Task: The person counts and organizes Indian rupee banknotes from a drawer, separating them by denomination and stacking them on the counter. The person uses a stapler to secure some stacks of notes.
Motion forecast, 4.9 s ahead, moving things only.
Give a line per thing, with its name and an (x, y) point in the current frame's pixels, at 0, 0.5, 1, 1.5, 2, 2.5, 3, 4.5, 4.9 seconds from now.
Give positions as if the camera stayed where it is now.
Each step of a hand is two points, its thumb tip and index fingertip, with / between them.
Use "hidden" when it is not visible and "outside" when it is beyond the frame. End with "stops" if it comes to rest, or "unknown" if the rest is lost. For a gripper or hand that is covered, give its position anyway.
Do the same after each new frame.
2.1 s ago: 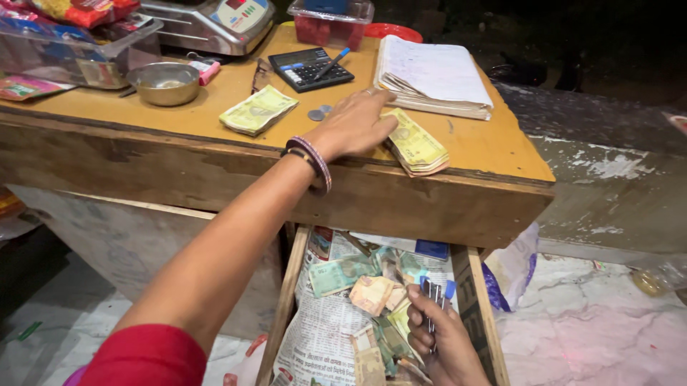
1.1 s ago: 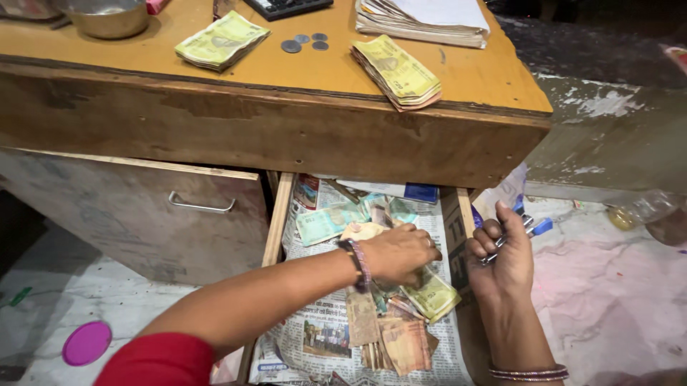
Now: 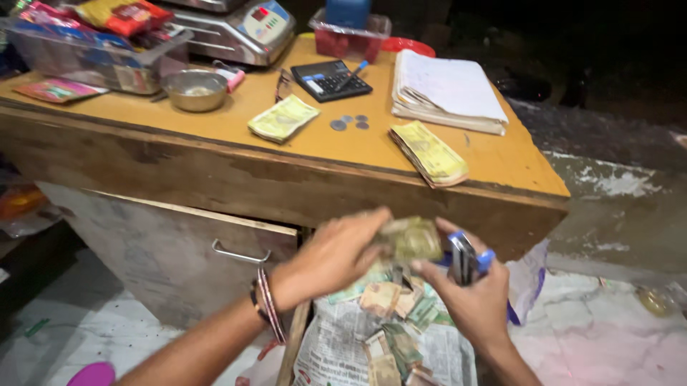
blue and steel stapler: (466, 258) (414, 140) (417, 141) (408, 142) (454, 127) (479, 151) stops
bunch of yellow 20-rupee notes: (408, 242) (350, 125) (351, 133) (342, 136) (349, 138) (350, 132) (343, 134) (346, 182) (377, 305)
left hand: (385, 252)/(386, 223) (340, 136)/(339, 111) (355, 146)/(347, 110) (354, 145)/(351, 117) (340, 133)/(348, 120) (338, 128)/(346, 115) (333, 135)/(330, 114) (347, 180)/(347, 165) (388, 287)/(396, 256)
right hand: (420, 265)/(438, 231) (392, 144)/(406, 149) (388, 151)/(401, 152) (380, 155)/(395, 158) (424, 127)/(444, 119) (468, 116)/(487, 102) (374, 150)/(383, 134) (388, 217)/(388, 188) (383, 307)/(359, 316)

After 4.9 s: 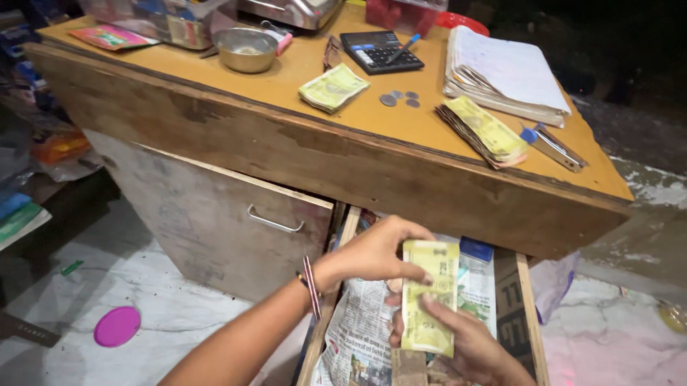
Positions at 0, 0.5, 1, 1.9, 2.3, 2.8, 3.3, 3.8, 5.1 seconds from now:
bunch of yellow 20-rupee notes: (429, 296) (448, 280) (451, 283) (443, 280) (447, 280) (449, 283) (440, 275) (450, 288) (450, 289)
left hand: (433, 278)/(441, 248) (426, 276)/(420, 272) (424, 277)/(424, 265) (409, 264)/(415, 256) (416, 270)/(421, 260) (422, 277)/(425, 269) (410, 264)/(411, 250) (424, 283)/(431, 278) (422, 278)/(424, 267)
right hand: (422, 298)/(394, 304) (428, 288)/(429, 274) (441, 290)/(444, 277) (460, 274)/(450, 272) (447, 282)/(446, 270) (438, 293)/(446, 274) (460, 274)/(455, 268) (445, 290)/(449, 277) (446, 286)/(448, 273)

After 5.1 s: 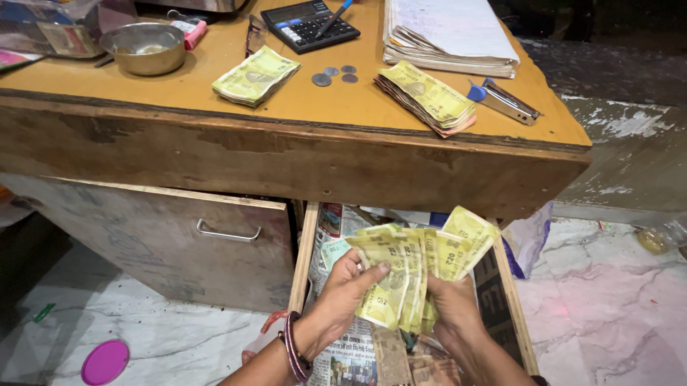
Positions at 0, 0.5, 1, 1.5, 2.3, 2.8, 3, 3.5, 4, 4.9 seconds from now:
bunch of yellow 20-rupee notes: (419, 271) (418, 269) (421, 275) (422, 273) (417, 273) (411, 259) (416, 265) (412, 263) (406, 263) (413, 267)
right hand: (415, 268)/(417, 252) (427, 254)/(429, 244) (429, 263)/(433, 247) (424, 263)/(429, 250) (431, 257)/(436, 244) (427, 253)/(429, 243) (420, 264)/(425, 250) (434, 247)/(426, 244) (432, 250)/(420, 248) (421, 263)/(423, 247)

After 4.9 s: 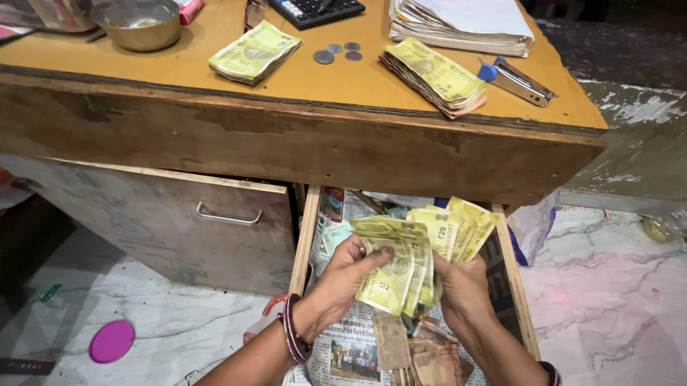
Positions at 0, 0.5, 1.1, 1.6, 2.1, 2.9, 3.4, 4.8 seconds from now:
bunch of yellow 20-rupee notes: (419, 254) (414, 249) (411, 260) (401, 253) (411, 268) (423, 291) (468, 258) (456, 255)
single yellow 20-rupee note: (435, 71) (435, 71) (435, 71) (435, 71) (435, 71) (435, 71) (435, 71) (450, 83)
left hand: (389, 252)/(391, 241) (376, 243)/(381, 224) (390, 253)/(392, 241) (387, 248)/(391, 229) (390, 261)/(397, 220) (432, 280)/(457, 233) (423, 89)/(443, 73) (433, 70)/(435, 71)
right hand: (427, 250)/(429, 234) (442, 235)/(437, 227) (425, 247)/(421, 236) (431, 235)/(409, 239) (402, 256)/(387, 260) (411, 320)/(378, 297) (466, 249)/(438, 228) (451, 250)/(423, 231)

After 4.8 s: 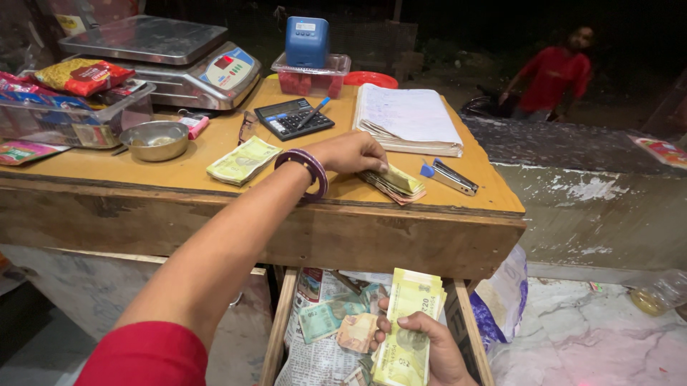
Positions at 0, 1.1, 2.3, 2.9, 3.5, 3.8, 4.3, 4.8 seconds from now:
bunch of yellow 20-rupee notes: (409, 327) (428, 310) (398, 321) (369, 339) (384, 323) (388, 323) (384, 331) (379, 325)
single yellow 20-rupee note: (397, 178) (381, 311) hidden hidden hidden hidden hidden hidden
left hand: (381, 170)/(385, 169) (339, 323)/(364, 309) (353, 313)/(358, 300) (357, 320)/(358, 308) (348, 309)/(352, 301) (352, 311)/(356, 304) (358, 322)/(357, 313) (352, 314)/(355, 302)
right hand: (404, 322)/(380, 305) (396, 315)/(394, 297) (394, 312)/(403, 300) (397, 299)/(359, 308) (395, 305)/(388, 300) (385, 317)/(406, 294) (382, 314)/(378, 307) (393, 309)/(380, 309)

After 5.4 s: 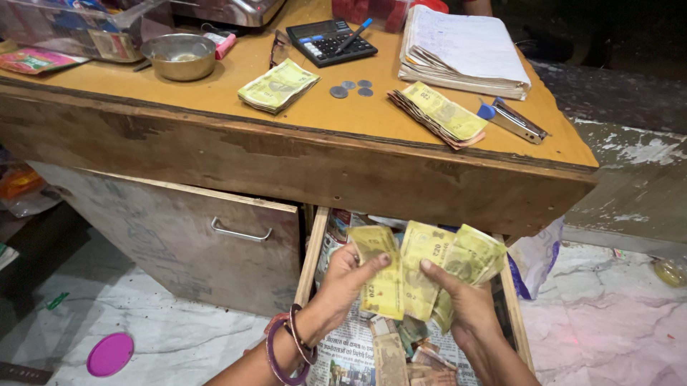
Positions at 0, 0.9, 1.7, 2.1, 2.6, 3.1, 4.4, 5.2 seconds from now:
bunch of yellow 20-rupee notes: (425, 271) (447, 267) (440, 274) (440, 279) (437, 289) (448, 285) (463, 282) (463, 278)
single yellow 20-rupee note: (443, 110) (443, 110) (462, 123) (477, 102) (438, 280) hidden hidden hidden
single yellow 20-rupee note: hidden hidden hidden hidden (437, 113) (447, 119) (427, 264) (412, 257)
left hand: (386, 257)/(390, 252) (427, 290)/(417, 238) (434, 123)/(441, 118) (438, 102)/(456, 95) (404, 286)/(442, 300) (435, 137)/(448, 122) (413, 286)/(432, 288) (392, 278)/(413, 275)
right hand: (426, 266)/(441, 248) (434, 263)/(412, 256) (433, 262)/(418, 252) (449, 251)/(422, 250) (455, 253)/(421, 246) (453, 258)/(428, 247) (463, 258)/(435, 252) (445, 263)/(434, 250)

